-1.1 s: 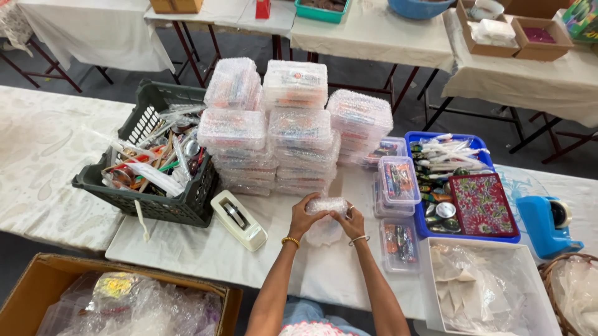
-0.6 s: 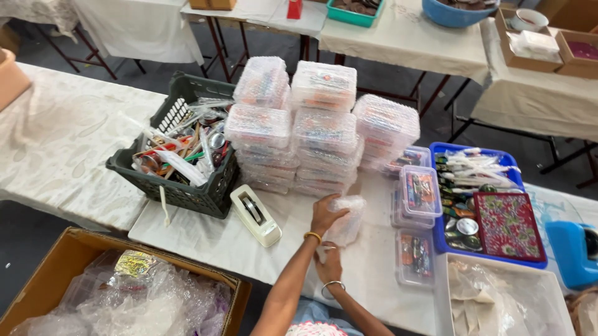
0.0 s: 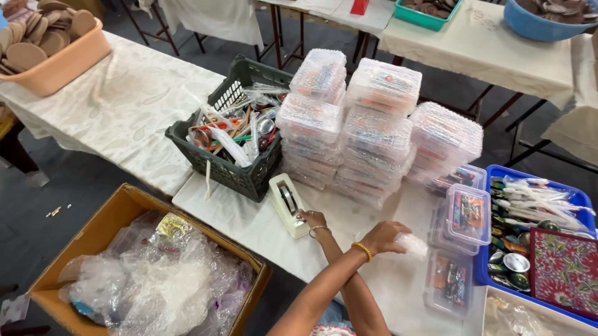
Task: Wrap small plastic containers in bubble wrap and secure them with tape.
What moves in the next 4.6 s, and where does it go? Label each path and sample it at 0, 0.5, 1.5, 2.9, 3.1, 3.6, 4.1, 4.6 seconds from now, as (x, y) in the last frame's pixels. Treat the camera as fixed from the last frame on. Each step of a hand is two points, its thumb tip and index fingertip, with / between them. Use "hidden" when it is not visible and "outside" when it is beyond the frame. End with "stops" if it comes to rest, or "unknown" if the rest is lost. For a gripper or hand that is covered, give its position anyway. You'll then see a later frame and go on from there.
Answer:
bubble-wrapped plastic container: (402, 247) (404, 241) (389, 237) (387, 236) (384, 234) (386, 232) (383, 235) (397, 238)
left hand: (406, 250)/(410, 229) (407, 246)/(409, 225) (394, 233)/(388, 213) (388, 236)/(386, 215) (384, 233)/(381, 212) (384, 236)/(382, 214) (382, 234)/(379, 213) (393, 252)/(407, 233)
right hand: (298, 210)/(298, 216) (307, 230)/(308, 223) (401, 245)/(398, 248) (393, 231)/(393, 250) (388, 236)/(399, 251) (389, 219)/(417, 220) (384, 252)/(415, 253) (446, 256)/(422, 257)

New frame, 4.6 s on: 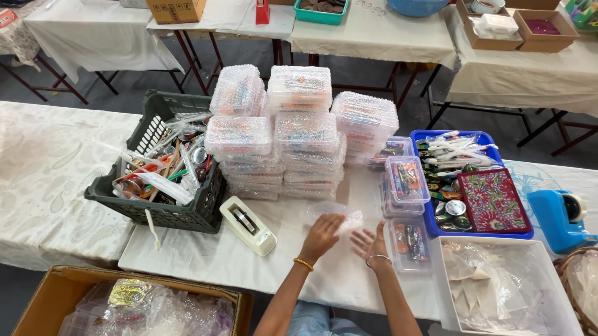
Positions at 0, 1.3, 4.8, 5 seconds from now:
bubble-wrapped plastic container: (336, 219) (372, 215) (392, 19) (392, 19)
left hand: (338, 234)/(342, 212) (322, 252)/(313, 236) unknown
right hand: (383, 221)/(367, 229) (406, 240)/(400, 229) (412, 166)/(405, 143) (412, 164)/(406, 140)

